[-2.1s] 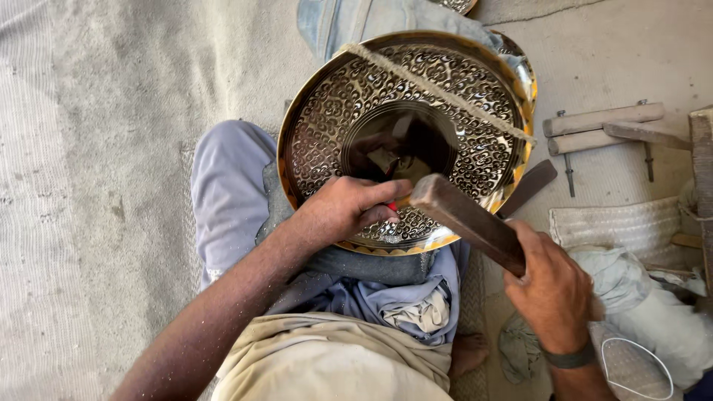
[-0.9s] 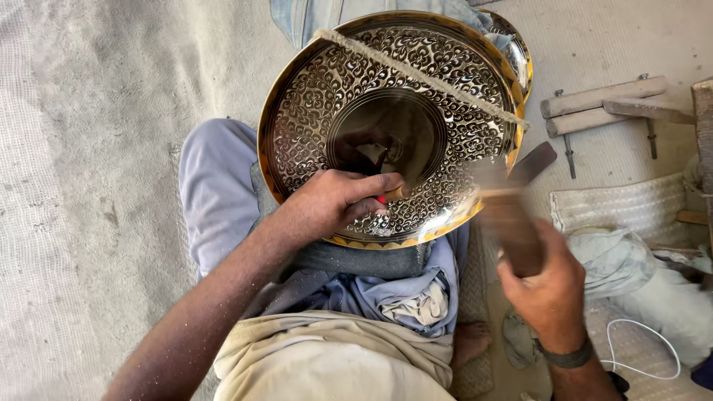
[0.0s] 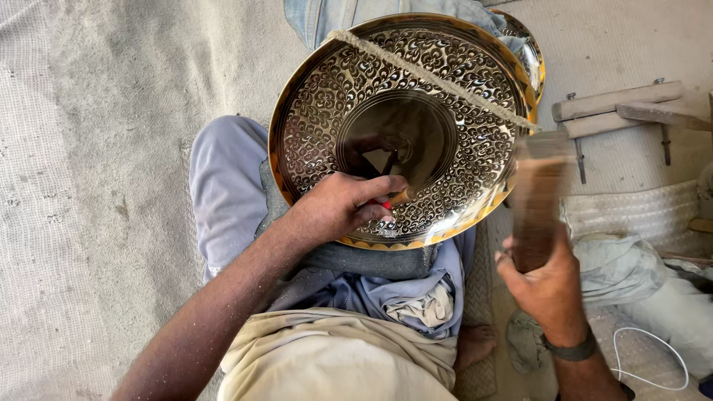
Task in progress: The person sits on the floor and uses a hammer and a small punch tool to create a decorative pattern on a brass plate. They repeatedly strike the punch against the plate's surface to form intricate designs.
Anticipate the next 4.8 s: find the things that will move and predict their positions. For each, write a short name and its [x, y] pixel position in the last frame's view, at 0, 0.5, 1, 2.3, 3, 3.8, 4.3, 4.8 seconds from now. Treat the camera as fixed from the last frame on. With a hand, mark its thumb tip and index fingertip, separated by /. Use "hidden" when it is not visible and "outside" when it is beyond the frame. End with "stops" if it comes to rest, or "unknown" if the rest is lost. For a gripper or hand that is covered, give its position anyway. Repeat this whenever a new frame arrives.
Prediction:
wooden mallet bar: [538, 214] [499, 229] [482, 238] [505, 253] [537, 248] [515, 267] [511, 269] [479, 267]
small punch with red band: [390, 203] [394, 204] [393, 204] [408, 214] [406, 218] [404, 228] stops
left hand: [389, 216]/[405, 180] [385, 217]/[405, 184] [383, 217]/[407, 185] [399, 228]/[425, 199] [395, 227]/[424, 201] [399, 238]/[423, 213] stops
right hand: [504, 254]/[528, 217] [497, 263]/[520, 222] [494, 267]/[523, 222] [495, 272]/[522, 241] [496, 276]/[523, 242] [486, 288]/[509, 265] [484, 291]/[514, 267] [477, 295]/[498, 266]

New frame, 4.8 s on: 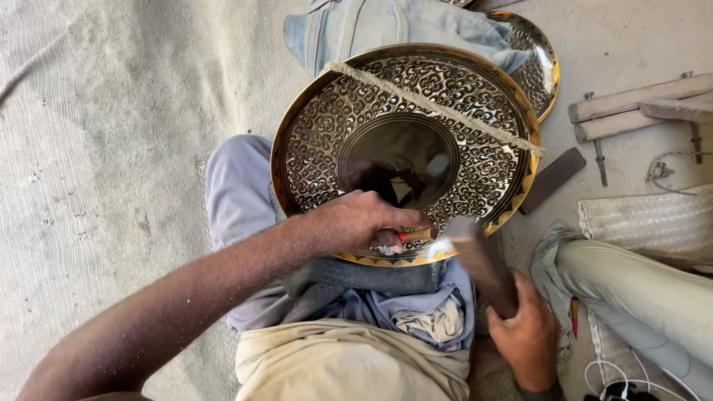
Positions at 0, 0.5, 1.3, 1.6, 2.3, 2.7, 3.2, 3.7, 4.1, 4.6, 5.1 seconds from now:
wooden mallet bar: [488, 276] [504, 278] [476, 276] [518, 271] [505, 195] [484, 210] [502, 229] [524, 209] [515, 235] [506, 226] [508, 233]
small punch with red band: [408, 236] [407, 234] [403, 236] [367, 204] [374, 201] [371, 203] [380, 206] [389, 209] [389, 212] [391, 209] [388, 214]
left hand: [402, 250]/[428, 221] [403, 251]/[429, 223] [397, 250]/[427, 227] [382, 215]/[371, 182] [383, 216]/[373, 193] [379, 213]/[371, 185] [376, 216]/[372, 183] [392, 224]/[395, 192] [393, 225]/[396, 191] [392, 226]/[398, 192] [391, 222]/[391, 199]
right hand: [486, 305]/[507, 275] [484, 302]/[515, 274] [478, 309]/[502, 282] [481, 303]/[513, 279] [511, 244]/[512, 177] [522, 241]/[508, 178] [533, 252]/[512, 193] [526, 251]/[545, 202] [527, 263]/[539, 208] [530, 261]/[550, 211] [538, 276]/[548, 230]

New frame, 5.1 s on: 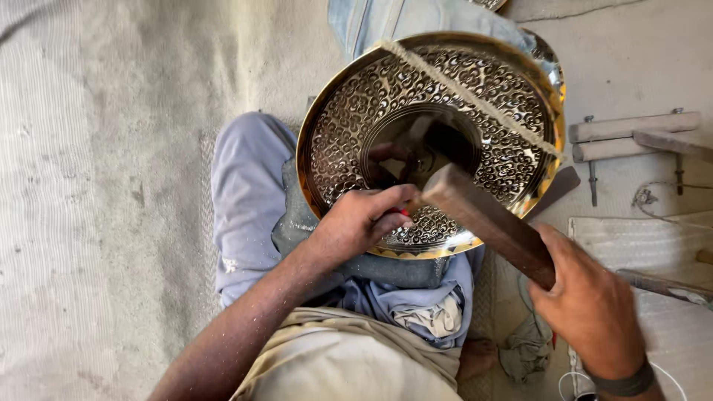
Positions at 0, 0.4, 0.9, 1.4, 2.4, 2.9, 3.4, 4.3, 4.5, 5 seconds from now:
wooden mallet bar: [510, 237] [513, 265] [532, 254] [505, 248] [513, 248] [502, 244] [591, 263] [494, 239] [494, 241] [590, 256]
small punch with red band: [407, 209] [430, 199] [435, 202] [434, 201] [430, 201] [430, 203] [430, 200] [419, 199] stops
left hand: [408, 217]/[411, 194] [428, 213]/[456, 180] [429, 215]/[456, 184] [428, 214]/[460, 187] [426, 212]/[456, 184] [421, 214]/[456, 189] [426, 210]/[457, 183] [416, 212]/[444, 185] [414, 213]/[441, 184] [414, 210]/[438, 181]
right hand: [535, 279]/[548, 236] [485, 293]/[519, 268] [508, 281]/[542, 253] [506, 280]/[541, 246] [499, 274]/[532, 248] [503, 271]/[533, 242] [522, 272]/[551, 253] [503, 268]/[535, 234] [500, 267]/[531, 231] [515, 268]/[544, 247]

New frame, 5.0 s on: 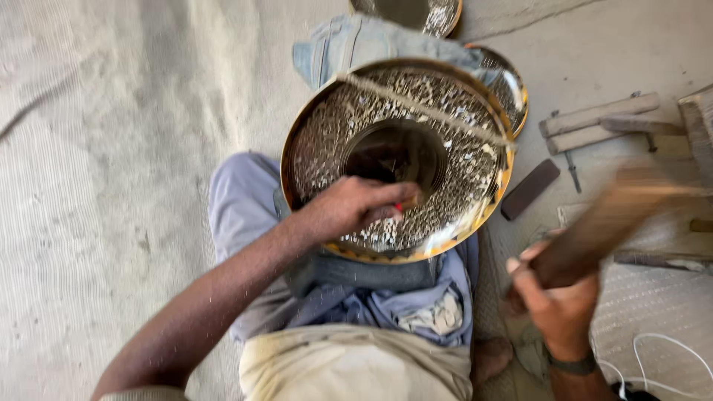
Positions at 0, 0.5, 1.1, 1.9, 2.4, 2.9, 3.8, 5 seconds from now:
wooden mallet bar: [582, 239] [490, 238] [489, 235] [535, 231] [501, 227] [467, 238] [490, 214] [452, 207]
small punch with red band: [402, 205] [401, 206] [401, 206] [389, 203] [387, 209] [387, 216] [355, 208] [360, 215]
left hand: [402, 216]/[420, 186] [397, 217]/[419, 189] [393, 218]/[419, 189] [390, 219]/[399, 187] [384, 224]/[398, 193] [385, 229]/[403, 200] [363, 222]/[354, 201] [365, 223]/[359, 197]
right hand: [512, 260]/[536, 237] [496, 262]/[514, 238] [490, 266]/[514, 231] [492, 268]/[516, 239] [488, 262]/[507, 221] [487, 268]/[504, 227] [465, 278]/[493, 228] [486, 243]/[473, 183]

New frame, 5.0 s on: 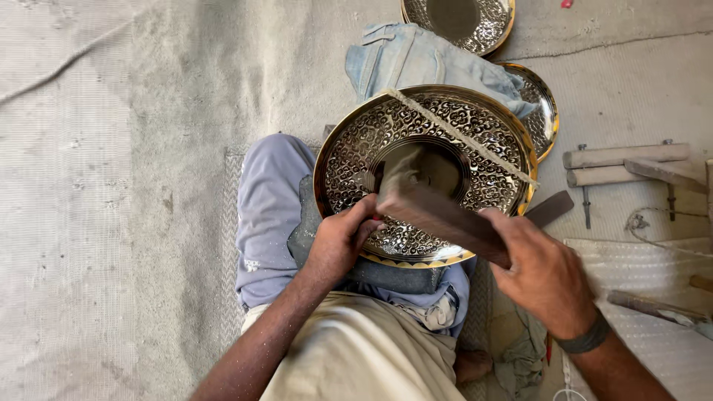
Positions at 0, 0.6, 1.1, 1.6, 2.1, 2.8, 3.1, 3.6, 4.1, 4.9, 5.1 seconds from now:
wooden mallet bar: [474, 234] [484, 238] [488, 184] [470, 208] [493, 220] [483, 315] [490, 369] [490, 369] [497, 331] [536, 278] [526, 277]
small punch with red band: [377, 215] [373, 214] [360, 209] [361, 212] [327, 184] [258, 125] [340, 106] [284, 142] [369, 227] [413, 224] [413, 223]
large engraved brass plate: [424, 176] [424, 176] [424, 176] [424, 176] [424, 176] [424, 176] [426, 183] [415, 187] [418, 195] stops
left hand: [380, 223]/[378, 197] [373, 221]/[372, 203] [370, 221]/[359, 202] [373, 223]/[362, 199] [374, 224]/[364, 199] [266, 138]/[260, 118] [357, 122]/[337, 110] [292, 159]/[289, 149] [374, 243]/[373, 212] [405, 235]/[432, 209] [406, 233]/[433, 206]
right hand: [493, 262]/[493, 204] [500, 264]/[494, 210] [474, 236]/[477, 187] [490, 242]/[475, 185] [496, 248]/[479, 186] [474, 319]/[494, 302] [482, 242]/[475, 240] [500, 237]/[493, 234] [478, 341]/[493, 320] [502, 283]/[529, 256] [500, 284]/[529, 255]

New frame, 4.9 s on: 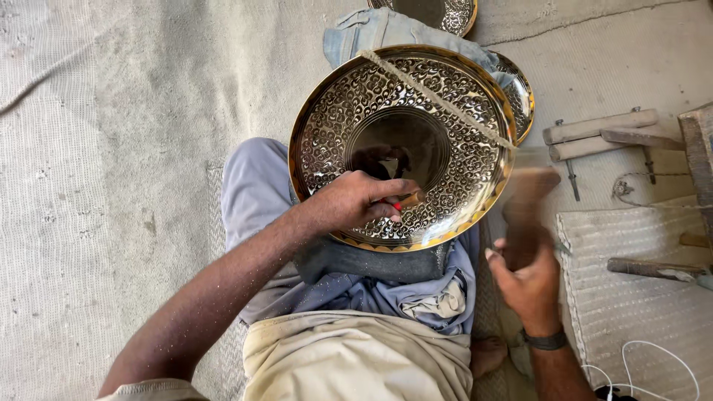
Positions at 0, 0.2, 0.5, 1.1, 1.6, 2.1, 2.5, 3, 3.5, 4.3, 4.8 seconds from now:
wooden mallet bar: [524, 228] [514, 229] [491, 234] [483, 236] [514, 227] [498, 232] [518, 222] [521, 214] [504, 227] [548, 210] [511, 226]
small punch with red band: [401, 204] [401, 202] [402, 202] [403, 201] [404, 189] [398, 199] [401, 192] [400, 195] [400, 196] [398, 191] [401, 198]

